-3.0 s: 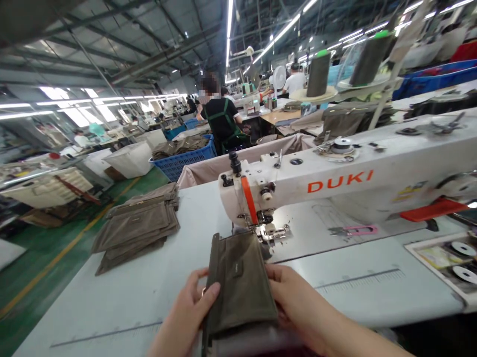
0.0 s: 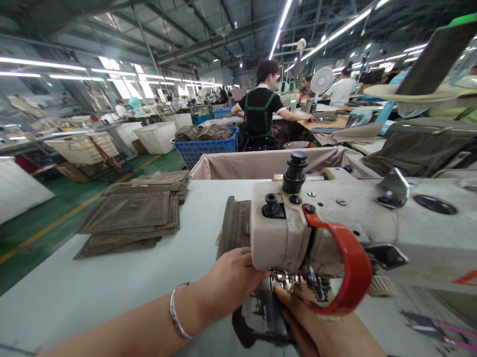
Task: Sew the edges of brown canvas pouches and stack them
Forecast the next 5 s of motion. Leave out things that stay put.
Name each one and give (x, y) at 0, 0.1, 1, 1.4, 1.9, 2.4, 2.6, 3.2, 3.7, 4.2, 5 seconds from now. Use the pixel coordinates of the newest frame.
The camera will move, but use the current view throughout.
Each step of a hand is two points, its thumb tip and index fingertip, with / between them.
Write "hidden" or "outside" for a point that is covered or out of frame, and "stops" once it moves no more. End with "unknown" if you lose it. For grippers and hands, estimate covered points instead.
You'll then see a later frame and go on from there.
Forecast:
brown canvas pouch: (238, 233) (237, 232) (220, 320) (224, 326) (222, 326) (223, 325) (225, 310) (228, 267) (226, 266) (225, 263) (225, 256)
right hand: (293, 307)/(272, 292) (294, 307)/(274, 292) (303, 337)/(276, 333) (304, 348)/(292, 356) outside/(280, 345) (316, 356)/(279, 337) (314, 345)/(276, 323) (306, 316)/(279, 286) (301, 308)/(291, 306) (297, 300)/(276, 296) (291, 290)/(279, 288)

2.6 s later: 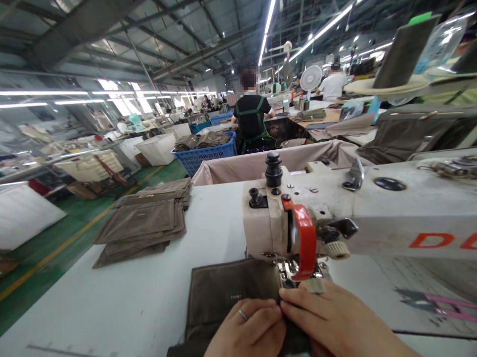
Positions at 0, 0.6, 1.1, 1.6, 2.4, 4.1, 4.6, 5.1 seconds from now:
brown canvas pouch: (233, 302) (232, 263) (230, 262) (229, 259) (229, 254) hidden hidden hidden
brown canvas pouch: (140, 221) (140, 221) (140, 221) (140, 221) (140, 221) (140, 221) (141, 220) (161, 322)
left hand: (284, 333)/(286, 325) (276, 299)/(281, 282) (276, 294)/(281, 287) (273, 281)/(281, 285) (270, 275)/(273, 284) unknown
right hand: (316, 328)/(280, 310) (308, 302)/(280, 277) (302, 294)/(292, 293) (297, 286)/(278, 285) (293, 279)/(282, 279) unknown

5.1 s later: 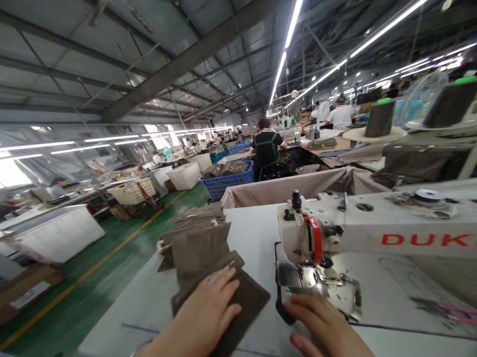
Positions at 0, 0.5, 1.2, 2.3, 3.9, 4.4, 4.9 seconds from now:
brown canvas pouch: (224, 302) (230, 329) outside (262, 278) (270, 281) (272, 280) (270, 271)
left hand: (235, 301)/(237, 283) (236, 279)/(230, 272) (266, 336)/(267, 324) (288, 256)/(290, 252) (296, 322)/(318, 316) (297, 314)/(317, 304) (306, 312)/(316, 310)

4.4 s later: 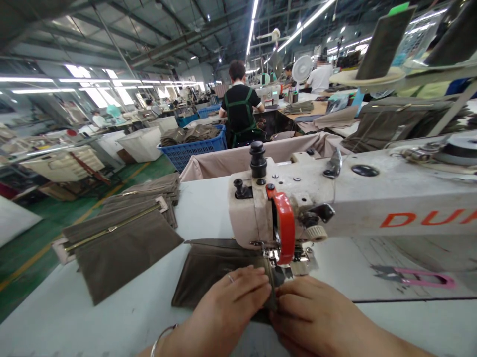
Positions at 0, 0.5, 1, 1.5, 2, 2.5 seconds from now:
brown canvas pouch: (222, 278) (221, 267) (223, 267) (221, 260) (220, 250) (220, 250)
left hand: (254, 305)/(278, 291) (264, 300)/(277, 295) (268, 304)/(277, 304) (272, 303)/(272, 305) (265, 275)/(271, 281) (267, 284)/(274, 284)
right hand: (278, 327)/(272, 332) (283, 315)/(269, 315) (293, 306)/(278, 310) (289, 302)/(274, 302) (288, 291)/(274, 295) (293, 291)/(271, 282)

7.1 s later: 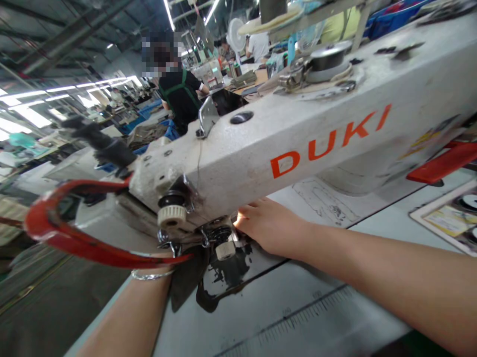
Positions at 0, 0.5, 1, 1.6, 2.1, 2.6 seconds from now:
brown canvas pouch: hidden (198, 311) (203, 327) (191, 331) (204, 340) (211, 340)
pink thread snips: hidden (330, 215) (310, 221) stops
right hand: (244, 228)/(242, 229) (296, 251)/(268, 241) outside (241, 331)/(233, 302) outside outside

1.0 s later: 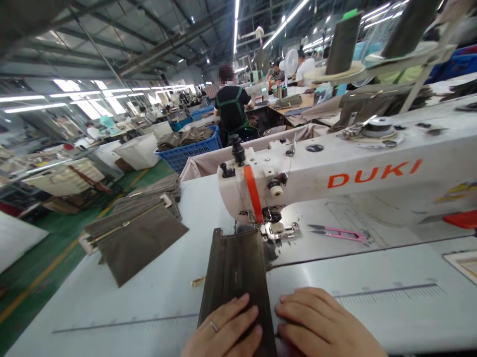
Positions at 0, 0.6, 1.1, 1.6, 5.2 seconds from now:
brown canvas pouch: (236, 288) (236, 280) (241, 291) (244, 295) (232, 230)
left hand: (244, 338)/(262, 329) (226, 307)/(234, 295) (257, 345)/(270, 345) outside/(284, 351) (261, 267)/(265, 263)
right hand: (293, 337)/(280, 333) (266, 299)/(263, 277) (270, 336)/(280, 347) outside (274, 262)/(261, 263)

